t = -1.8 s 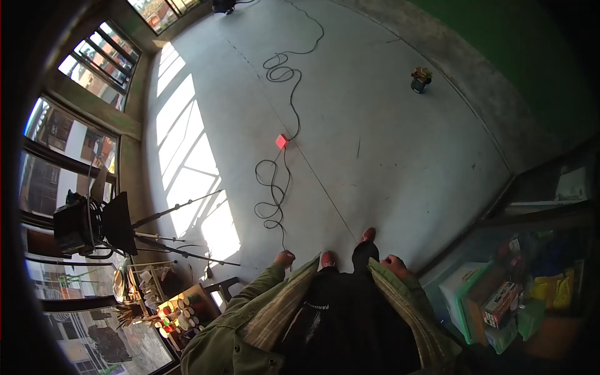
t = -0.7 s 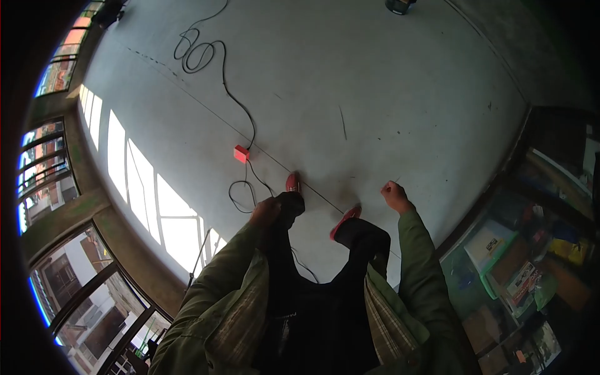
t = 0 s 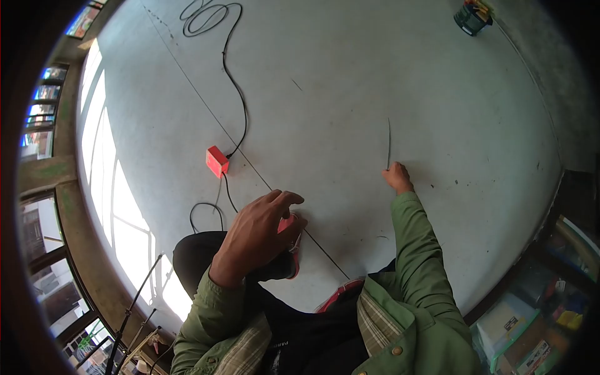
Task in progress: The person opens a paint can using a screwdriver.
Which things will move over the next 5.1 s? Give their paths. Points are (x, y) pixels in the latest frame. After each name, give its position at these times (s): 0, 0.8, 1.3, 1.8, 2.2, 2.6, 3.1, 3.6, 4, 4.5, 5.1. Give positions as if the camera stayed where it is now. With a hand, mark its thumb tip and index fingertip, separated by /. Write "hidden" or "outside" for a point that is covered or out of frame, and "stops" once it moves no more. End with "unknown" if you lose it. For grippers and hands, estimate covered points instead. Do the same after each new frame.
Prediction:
thin dark stick: (389, 144) hidden outside (363, 268) (386, 224) (393, 217) (404, 205) outside hidden hidden hidden
thin dark stick: (218, 194) (218, 194) (218, 194) (218, 194) (218, 194) (215, 178) (207, 202) (221, 331) (381, 305) (362, 315) (415, 283)
left hand: (302, 221)/(297, 202) (327, 175)/(323, 187) (344, 242)/(329, 238) (214, 270)/(216, 271) (233, 209)/(229, 209) (225, 181)/(226, 180) (221, 192)/(219, 196) (266, 234)/(259, 229) (350, 195)/(352, 170) (357, 199)/(368, 189) (330, 160)/(350, 174)
right hand: (384, 170)/(391, 169) (315, 224)/(322, 219) (355, 199)/(336, 207) (382, 191)/(379, 202) (409, 179)/(405, 189) (469, 206)/(455, 214) (433, 172)/(420, 184) (289, 172)/(267, 174) (369, 191)/(360, 215) (350, 226)/(339, 249) (361, 242)/(345, 252)

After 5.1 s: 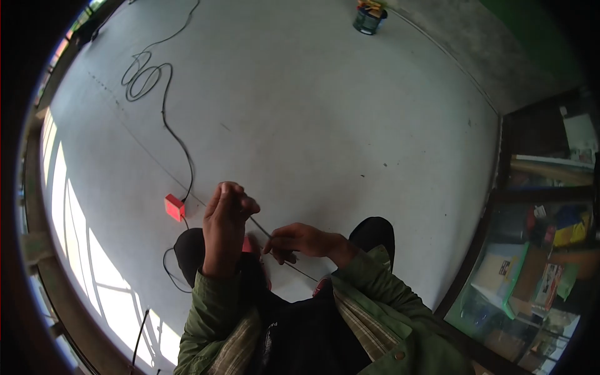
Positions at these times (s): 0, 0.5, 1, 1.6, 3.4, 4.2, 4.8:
thin dark stick: (261, 228) (381, 342) hidden hidden hidden hidden hidden
thin dark stick: (262, 231) (400, 361) hidden hidden hidden hidden hidden
left hand: (224, 185)/(240, 191) (300, 192)/(303, 227) unknown
right hand: (274, 241)/(268, 254) (309, 283)/(293, 290) unknown

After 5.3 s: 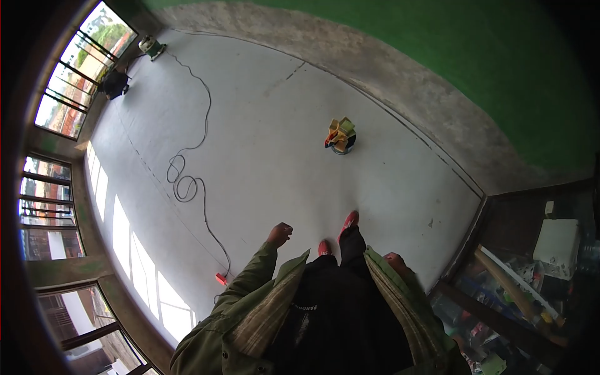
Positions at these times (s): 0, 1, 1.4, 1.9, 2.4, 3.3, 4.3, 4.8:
bunch of paintbrushes: (340, 134) (340, 134) (342, 130) (335, 129) (322, 133) (307, 142) stops
left hand: (291, 228)/(291, 231) (319, 146)/(314, 143) (343, 139)/(335, 124) (333, 136)/(329, 126) (325, 137)/(325, 137) (321, 139)/(318, 137) (333, 138)/(330, 133) (331, 132)/(329, 128)
right hand: (380, 257)/(384, 261) (355, 158)/(357, 160) (348, 146)/(350, 141) (340, 137)/(339, 135) (329, 140)/(330, 136) (348, 138)/(352, 126) (353, 142)/(355, 141) (356, 136)/(355, 138)

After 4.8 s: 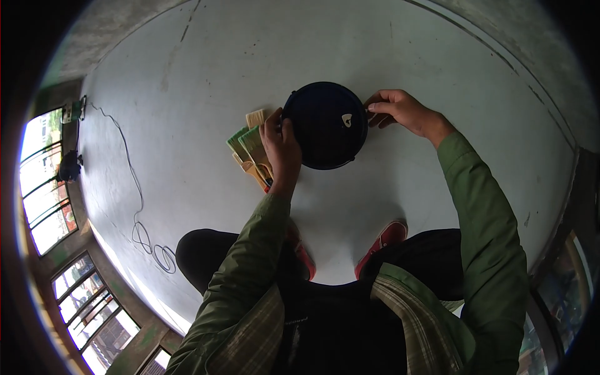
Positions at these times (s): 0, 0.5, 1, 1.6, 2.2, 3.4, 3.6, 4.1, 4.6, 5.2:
paint can with dark blue lid: (324, 126) (320, 102) (301, 104) (302, 120) (303, 126) (314, 121) (323, 119) (328, 123) (311, 146) (312, 145)
left hand: (289, 120)/(281, 109) (291, 105)/(284, 98) (283, 107)/(280, 103) (284, 127)/(289, 120) (286, 127)/(287, 129) (311, 133)/(304, 136) (307, 102)/(298, 89) (302, 123)/(298, 116) (302, 177)/(299, 178) (302, 176)/(294, 179)
right hand: (370, 106)/(366, 110) (358, 95)/(357, 101) (329, 91)/(334, 79) (334, 85)/(335, 81) (342, 79)/(347, 80) (337, 109)/(343, 68) (348, 116)/(376, 82) (349, 107)/(365, 90) (312, 118)/(319, 99) (309, 115)/(316, 101)

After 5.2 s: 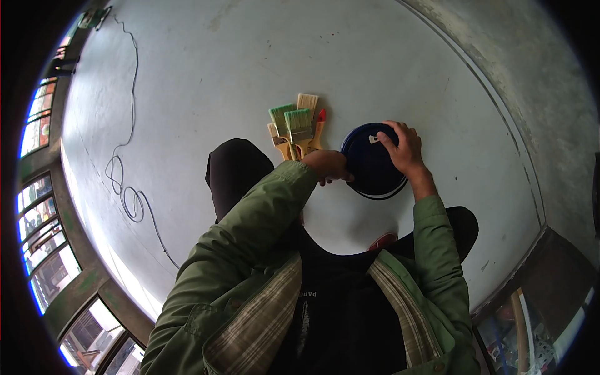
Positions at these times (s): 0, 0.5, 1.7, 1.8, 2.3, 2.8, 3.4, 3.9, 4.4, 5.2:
left hand: (352, 180)/(337, 178) (351, 180)/(334, 178) (354, 180)/(339, 170) (354, 181)/(339, 170) (306, 227)/(301, 215) outside outside outside outside outside
right hand: (381, 134)/(387, 124) (375, 144)/(387, 124) (377, 133)/(385, 123) (377, 133)/(385, 123) (428, 169)/(433, 168) (282, 330)/(261, 297) outside outside outside outside

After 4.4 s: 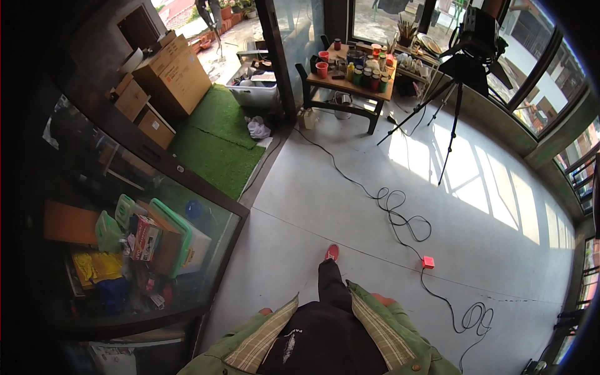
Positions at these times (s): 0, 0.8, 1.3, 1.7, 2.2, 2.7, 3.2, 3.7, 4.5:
left hand: (282, 315)/(281, 307) (297, 205)/(292, 207) (311, 125)/(310, 127) (301, 141)/(298, 143) (318, 101)/(316, 103) (317, 80)/(317, 81) (318, 85)/(316, 88) (324, 77)/(323, 79) (329, 73)/(329, 75)
right hand: (360, 300)/(362, 300) (381, 192)/(384, 196) (376, 165)/(379, 170) (375, 130)/(377, 135) (384, 102)/(386, 107) (395, 85)/(395, 88) (397, 72)/(397, 74) (394, 70)/(395, 72) (385, 68)/(387, 70)

